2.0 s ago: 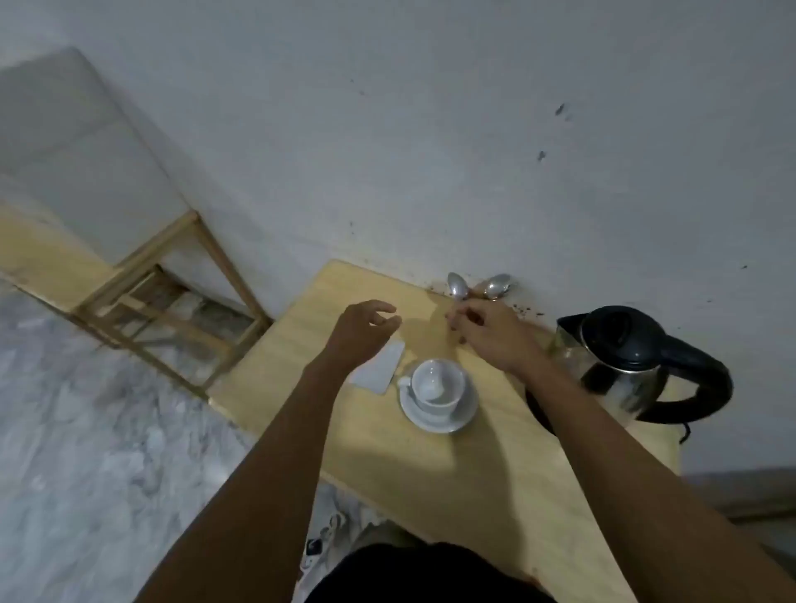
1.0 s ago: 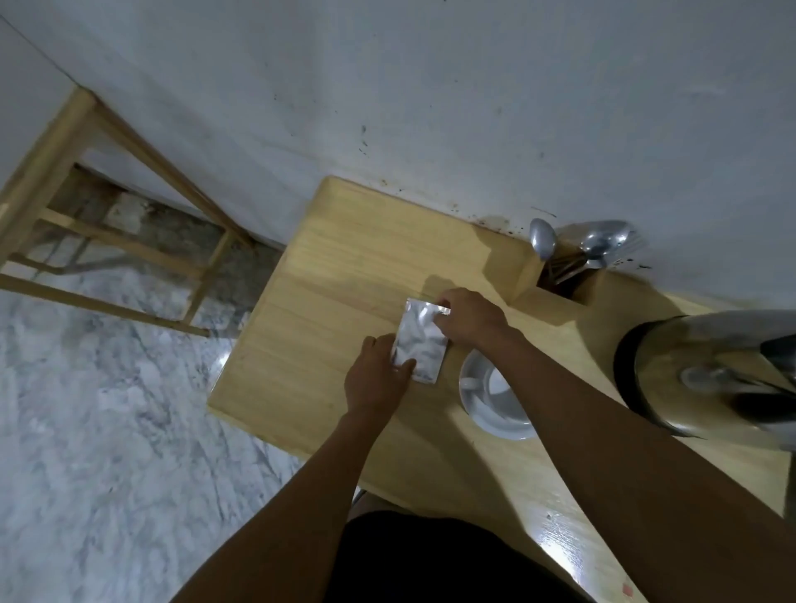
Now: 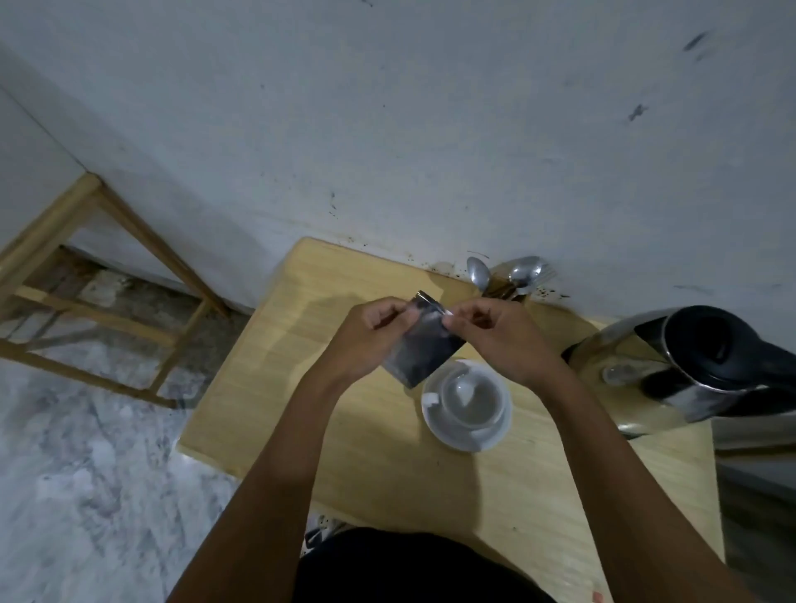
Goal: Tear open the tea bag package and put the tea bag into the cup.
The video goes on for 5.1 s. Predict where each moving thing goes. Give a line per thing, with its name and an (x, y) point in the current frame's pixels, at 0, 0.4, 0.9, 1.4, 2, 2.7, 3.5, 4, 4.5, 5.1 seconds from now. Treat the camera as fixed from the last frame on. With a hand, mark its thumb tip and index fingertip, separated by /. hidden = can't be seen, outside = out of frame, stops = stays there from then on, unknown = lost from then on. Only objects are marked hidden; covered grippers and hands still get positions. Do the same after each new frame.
silver foil tea packet: (422, 344) (431, 369) (434, 370) (421, 375) (411, 372) (417, 377) (390, 355) (358, 353) (362, 359) (461, 375)
thin silver foil strip: hidden hidden hidden hidden hidden hidden (486, 360) (434, 350) (420, 345) (420, 345)
left hand: (413, 313)/(423, 322) (434, 324)/(444, 335) (438, 320)/(450, 335) (427, 314)/(439, 336) (426, 304)/(438, 329) (422, 336)/(424, 345) (393, 309)/(391, 318) (351, 315)/(358, 323) (354, 321)/(361, 321) (452, 346)/(445, 359)
right hand: (447, 316)/(440, 321) (449, 319)/(442, 310) (447, 323)/(446, 321) (442, 322)/(444, 325) (440, 329)/(443, 322) (440, 330)/(444, 334) (519, 368)/(514, 366) (437, 337)/(437, 330) (430, 310)/(417, 312) (488, 370)/(488, 357)

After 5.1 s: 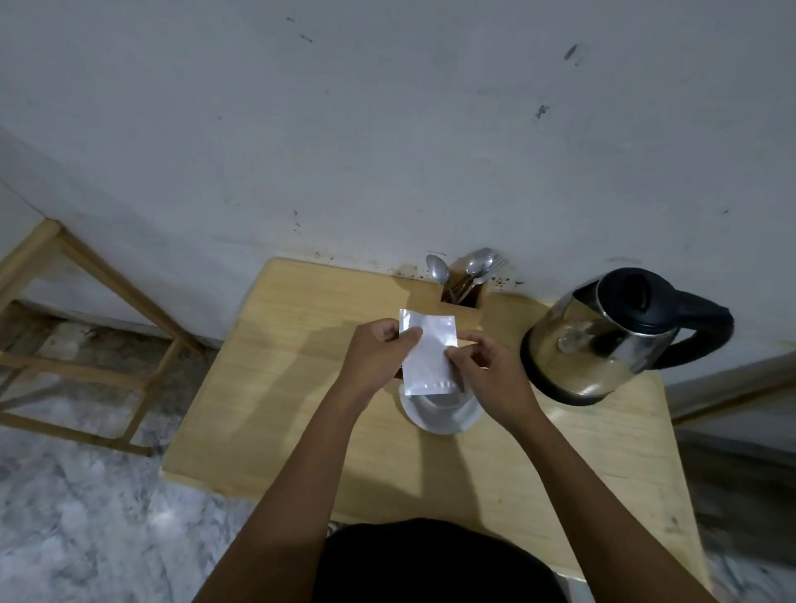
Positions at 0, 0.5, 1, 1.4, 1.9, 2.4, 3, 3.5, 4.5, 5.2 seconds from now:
silver foil tea packet: (429, 353) (455, 367) (464, 369) (457, 364) (454, 356) (453, 360) (452, 356) (456, 355) (459, 358) (458, 361)
left hand: (418, 330)/(414, 345) (451, 357)/(450, 368) (431, 371)/(438, 357) (426, 370)/(429, 368) (423, 369)/(425, 365) (430, 363)/(434, 357) (427, 360)/(429, 355) (429, 359)/(433, 355) (435, 359)/(437, 356) (427, 356)/(431, 357)
right hand: (454, 349)/(453, 338) (485, 400)/(474, 383) (496, 377)/(487, 373) (485, 367)/(476, 363) (485, 353)/(481, 350) (477, 361)/(475, 357) (479, 360)/(479, 354) (484, 352)/(482, 350) (487, 358)/(485, 362) (489, 365)/(487, 368)

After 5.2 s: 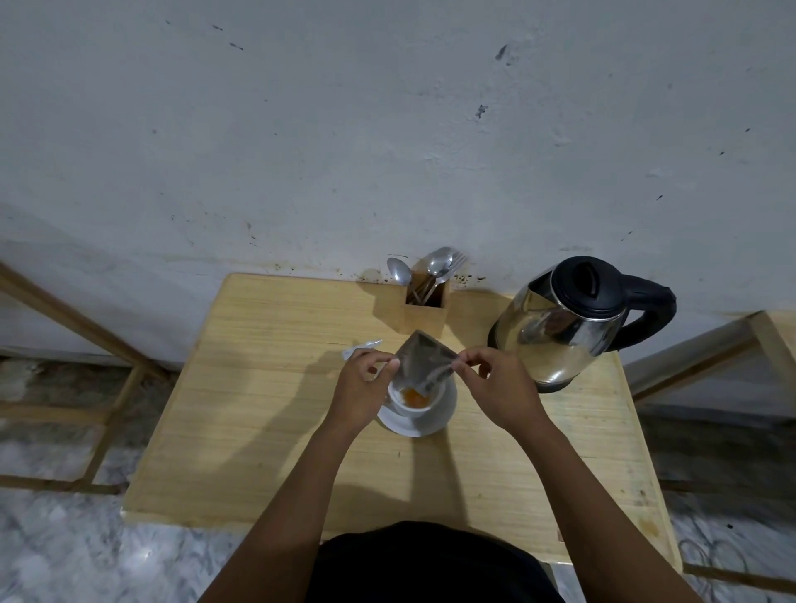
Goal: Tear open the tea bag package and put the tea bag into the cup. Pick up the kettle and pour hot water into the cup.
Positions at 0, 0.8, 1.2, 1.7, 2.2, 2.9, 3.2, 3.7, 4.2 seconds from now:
silver foil tea packet: (424, 362) (408, 366) (414, 367) (340, 365) (339, 378) (331, 383) stops
left hand: (393, 360)/(398, 360) (397, 351)/(401, 359) (400, 362)/(403, 366) (326, 367)/(327, 377) (355, 403)/(346, 383) (387, 384)/(391, 383) (387, 383)/(388, 385) (383, 387)/(396, 397) (391, 385)/(403, 400)
right hand: (454, 362)/(453, 366) (440, 391)/(440, 388) (428, 369)/(431, 356) (411, 375)/(426, 345) (389, 406)/(418, 350) (444, 374)/(456, 348) (576, 348)/(575, 337) (623, 299)/(625, 285) (616, 308)/(665, 314)

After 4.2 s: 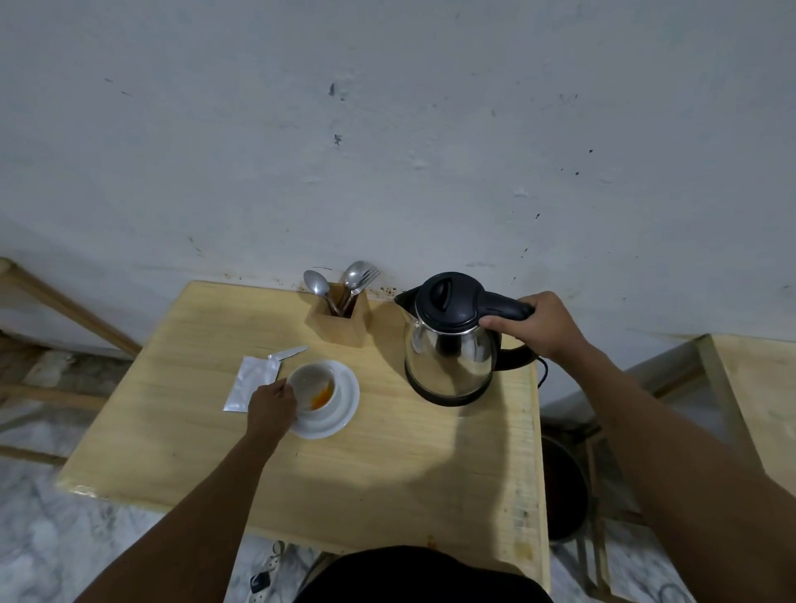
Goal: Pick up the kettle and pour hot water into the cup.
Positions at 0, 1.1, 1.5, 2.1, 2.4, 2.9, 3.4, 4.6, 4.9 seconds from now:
steel electric kettle with black handle: (449, 339) (395, 362) (385, 370) (392, 372) (393, 373) (389, 374) stops
left hand: (287, 388)/(300, 403) (283, 387)/(295, 380) (282, 388)/(288, 393) (282, 388)/(297, 387) (283, 387)/(295, 381) (284, 385)/(297, 380) (284, 385)/(297, 380) (285, 385)/(297, 380) (285, 385)/(301, 388)
right hand: (481, 324)/(520, 331) (340, 328)/(409, 317) (315, 339)/(377, 318) (318, 341)/(380, 317) (318, 340)/(380, 314) (318, 343)/(375, 312) (318, 340)/(377, 311) (317, 336)/(381, 305) (324, 332)/(391, 308)

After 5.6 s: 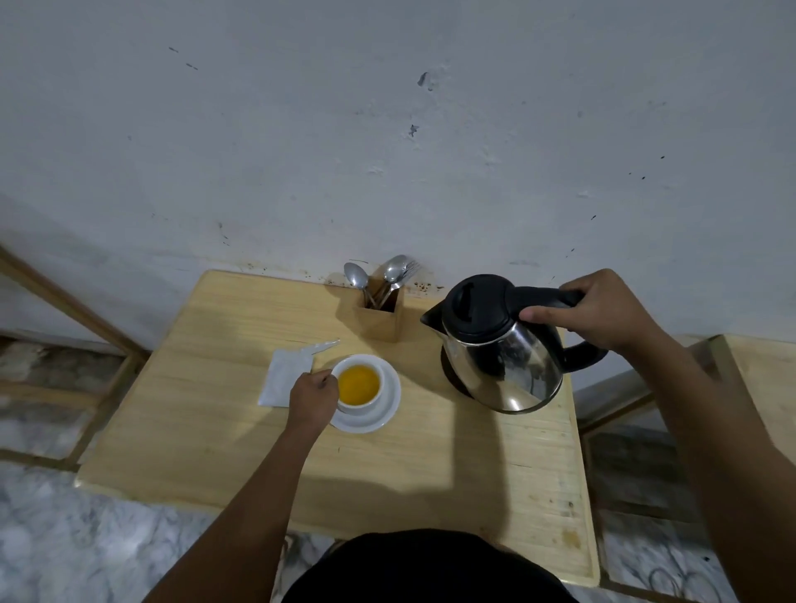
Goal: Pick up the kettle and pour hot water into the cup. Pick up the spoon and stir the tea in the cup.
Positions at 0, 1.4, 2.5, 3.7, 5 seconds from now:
steel electric kettle with black handle: (498, 347) (500, 336) (513, 331) stops
metal spoon: (363, 285) (363, 285) (365, 285) (388, 323) (365, 385)
left hand: (328, 380)/(334, 394) (330, 381)/(335, 398) (330, 382)/(334, 391) (336, 374)/(341, 376) (334, 375)/(339, 373)
right hand: (524, 317)/(570, 329) (564, 294)/(579, 324) (362, 294)/(371, 296) (382, 324)/(382, 337) (376, 376)/(377, 376)

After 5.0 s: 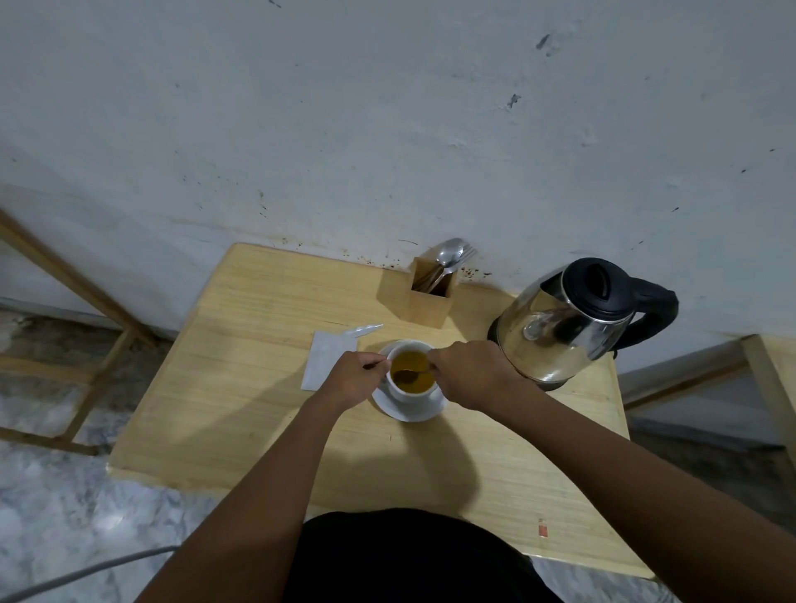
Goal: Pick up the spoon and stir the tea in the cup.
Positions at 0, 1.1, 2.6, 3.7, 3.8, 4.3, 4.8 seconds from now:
metal spoon: (420, 372) (432, 370) (438, 366) (443, 368) (445, 369) (457, 378) (488, 389)
right hand: (443, 364)/(441, 363) (444, 354)/(451, 352) (462, 379)/(457, 376) (470, 390)/(466, 378) (472, 392)/(467, 381) (496, 403)/(475, 413) (497, 414)/(487, 418)

